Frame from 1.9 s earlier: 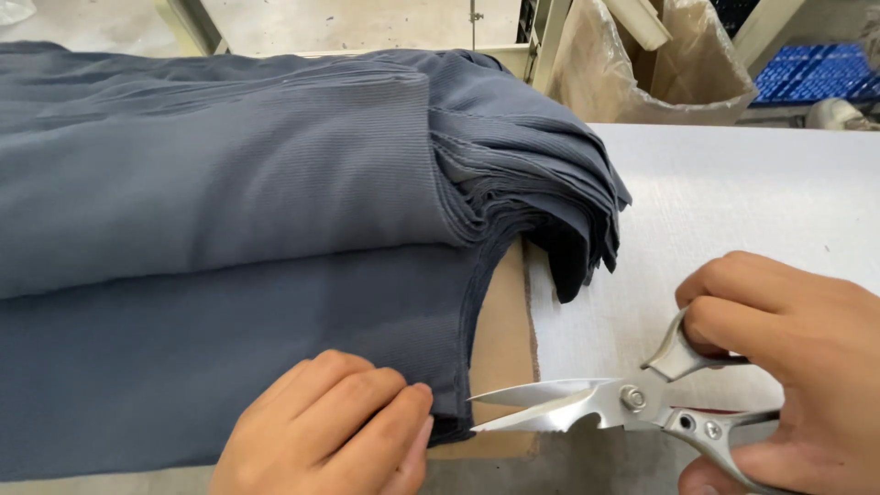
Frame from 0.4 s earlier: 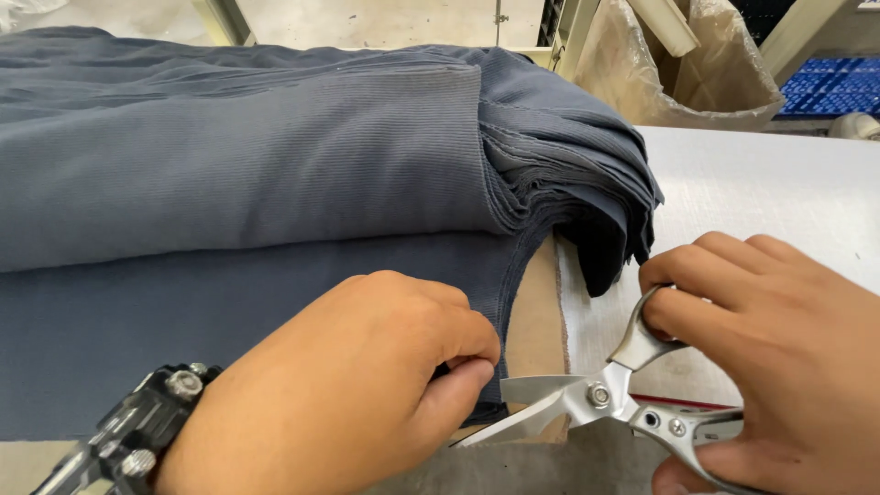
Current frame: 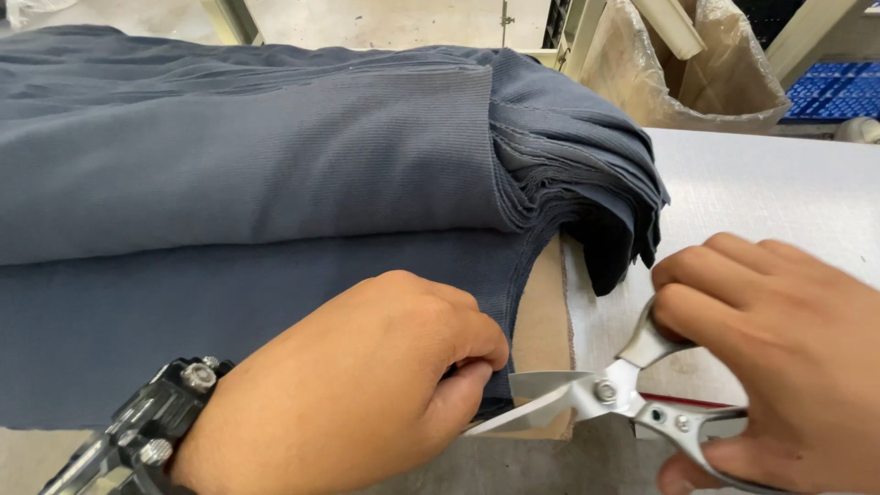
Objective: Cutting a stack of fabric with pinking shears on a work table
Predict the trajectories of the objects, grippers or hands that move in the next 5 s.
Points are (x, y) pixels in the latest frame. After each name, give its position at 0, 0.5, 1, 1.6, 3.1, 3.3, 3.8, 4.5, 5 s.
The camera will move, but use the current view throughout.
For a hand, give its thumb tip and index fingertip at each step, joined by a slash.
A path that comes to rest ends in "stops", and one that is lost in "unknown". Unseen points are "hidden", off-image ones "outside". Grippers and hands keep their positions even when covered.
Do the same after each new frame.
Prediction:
silver serrated shears: (606, 392) (590, 384) (600, 390) (608, 375) (570, 371) (576, 368) (587, 360) (567, 360) (541, 366)
dark blue ribbed fabric piece: (193, 313) (185, 318) (190, 324) (185, 316) (175, 327) (173, 323) (177, 315) (170, 314) (177, 319)
left hand: (468, 373)/(460, 404) (471, 389)/(482, 400) (482, 378)/(462, 404) (467, 372)/(481, 396) (459, 357)/(489, 380) (460, 355)/(489, 379) (458, 353)/(490, 375) (467, 354)/(499, 370) (456, 328)/(493, 312)
right hand: (654, 486)/(673, 346) (652, 475)/(659, 327) (621, 447)/(676, 329) (639, 415)/(697, 334) (637, 419)/(659, 334) (667, 405)/(668, 334) (661, 467)/(670, 330) (631, 458)/(657, 337) (606, 469)/(629, 340)

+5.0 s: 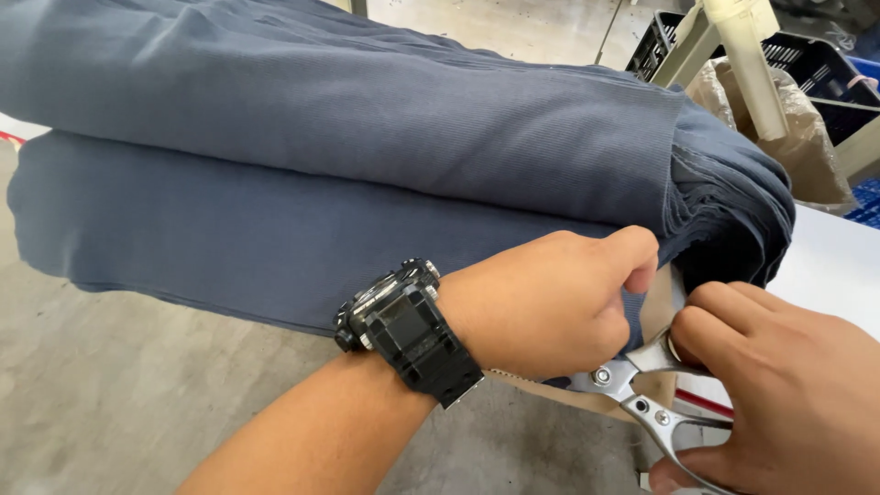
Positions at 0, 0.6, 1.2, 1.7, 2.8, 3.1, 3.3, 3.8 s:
silver serrated shears: (604, 375) (582, 362) (577, 360) (556, 348) (491, 335) (478, 334) (477, 337) (454, 335)
dark blue ribbed fabric piece: (316, 245) (266, 209) stops
left hand: (597, 303)/(627, 298) (458, 263)/(463, 263) (409, 277)/(409, 279) (401, 283)/(401, 282) (381, 295)/(381, 293) (361, 294)/(358, 294) (342, 289)/(343, 291) (296, 271)/(299, 267)
right hand: (651, 484)/(701, 368) (618, 459)/(669, 348) (620, 465)/(676, 348) (585, 455)/(648, 332) (524, 417)/(579, 311) (512, 411)/(569, 317) (514, 403)/(574, 331) (481, 412)/(542, 326)

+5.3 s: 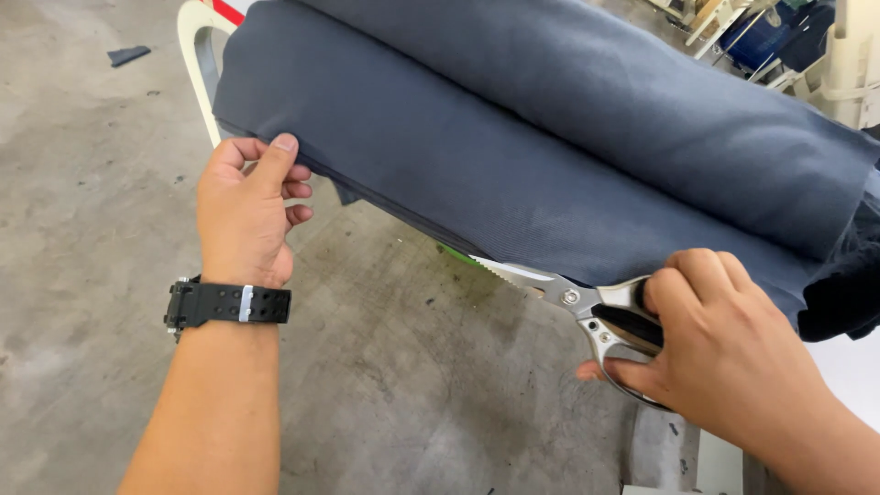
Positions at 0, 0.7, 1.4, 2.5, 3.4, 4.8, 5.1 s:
silver serrated shears: (571, 297) (572, 295) (549, 278) (520, 260) (490, 246) (462, 227) (473, 225)
dark blue ribbed fabric piece: (474, 172) (480, 166) (482, 161) (479, 157) (483, 151) (478, 137) (476, 144)
left hand: (288, 138)/(275, 161) (279, 113)/(248, 135) (269, 109)/(247, 130) (268, 109)/(249, 132) (267, 112)/(253, 135) (191, 93)/(221, 126) (211, 92)/(213, 106)
right hand: (581, 378)/(666, 320) (575, 384)/(664, 313) (563, 360)/(634, 292) (528, 340)/(601, 273) (492, 322)/(575, 258) (465, 314)/(537, 245) (480, 315)/(548, 243)

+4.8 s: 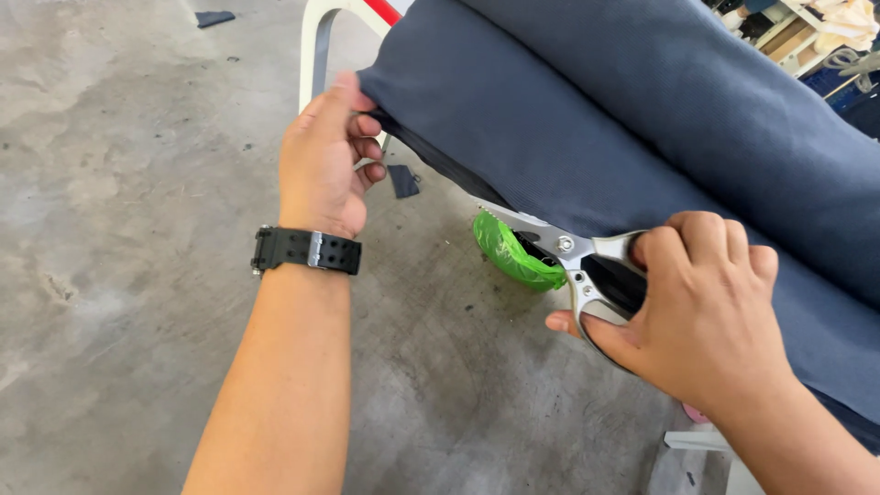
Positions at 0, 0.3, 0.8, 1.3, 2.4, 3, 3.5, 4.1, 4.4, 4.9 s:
silver serrated shears: (565, 245) (575, 244) (567, 247) (560, 256) (530, 230) (507, 215) (480, 191) (461, 174) (452, 164) (434, 152)
dark blue ribbed fabric piece: (591, 158) (583, 164) (586, 168) (592, 177) (588, 171) (581, 166) (575, 139) (565, 126) (559, 115) (562, 103)
left hand: (348, 75)/(364, 110) (362, 76)/(360, 90) (351, 70)/(321, 61) (349, 81)/(329, 71) (347, 80)/(329, 71) (347, 78)/(330, 70) (348, 75)/(341, 76) stops
right hand: (557, 331)/(641, 275) (570, 334)/(651, 275) (566, 334)/(648, 274) (558, 339)/(643, 291) (529, 306)/(608, 275) (510, 285)/(581, 249) (476, 262)/(556, 227) (455, 246)/(538, 210) (449, 238)/(529, 202) (433, 229)/(516, 189)

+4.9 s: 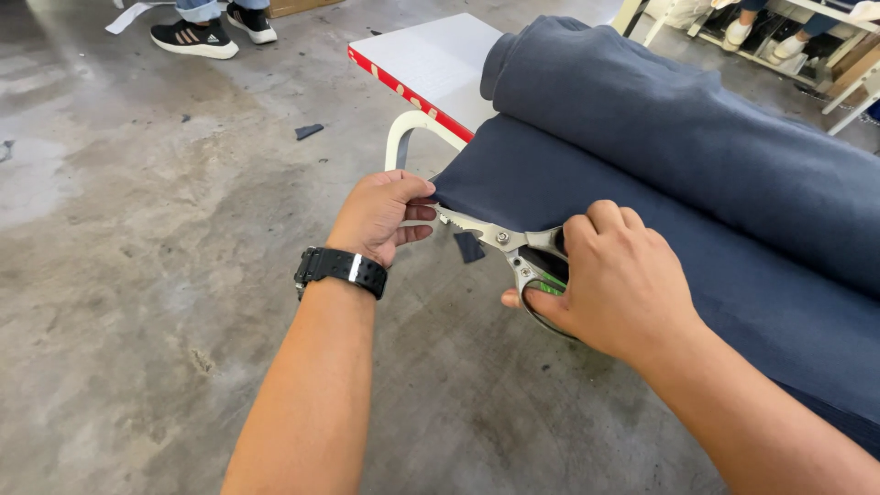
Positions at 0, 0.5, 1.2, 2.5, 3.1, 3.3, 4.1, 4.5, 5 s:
silver serrated shears: (503, 238) (500, 234) (484, 230) outside outside outside outside outside outside
dark blue ribbed fabric piece: (612, 190) (625, 195) (639, 214) outside outside outside (844, 239) (810, 228) (843, 238)
left hand: (431, 188)/(425, 191) (442, 186)/(435, 187) (443, 185)/(434, 179) (732, 26)/outside outside outside (724, 218)/(771, 187) (615, 178)/(630, 156) (579, 144)/(587, 129)
right hand: (508, 302)/(580, 262) (507, 299)/(578, 259) (500, 284)/(550, 245) outside unknown

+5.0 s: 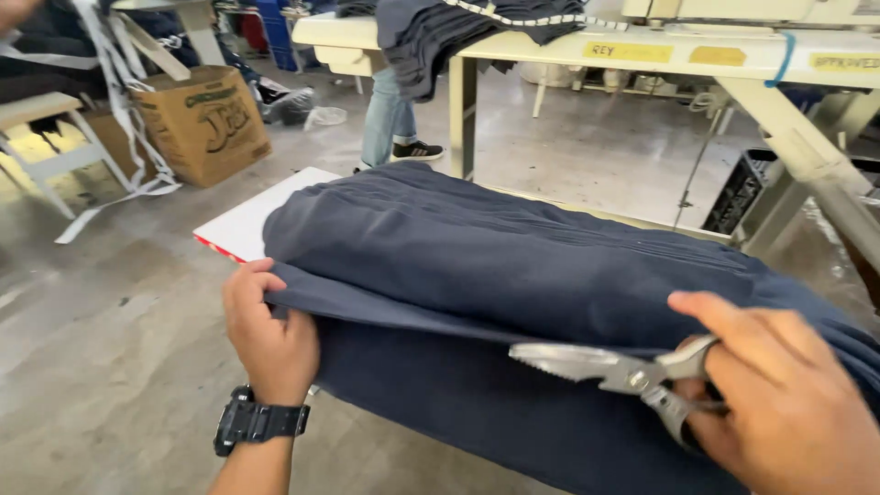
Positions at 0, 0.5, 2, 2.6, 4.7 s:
silver serrated shears: (637, 377) (648, 211) (878, 404) outside hidden
dark blue ribbed fabric piece: (467, 327) (495, 267) (512, 278) stops
left hand: (289, 295)/(285, 285) (344, 192)/(326, 197) outside (691, 482)/outside (256, 216)/(236, 204)
right hand: (699, 373)/(712, 384) (660, 262)/(695, 274) outside outside unknown

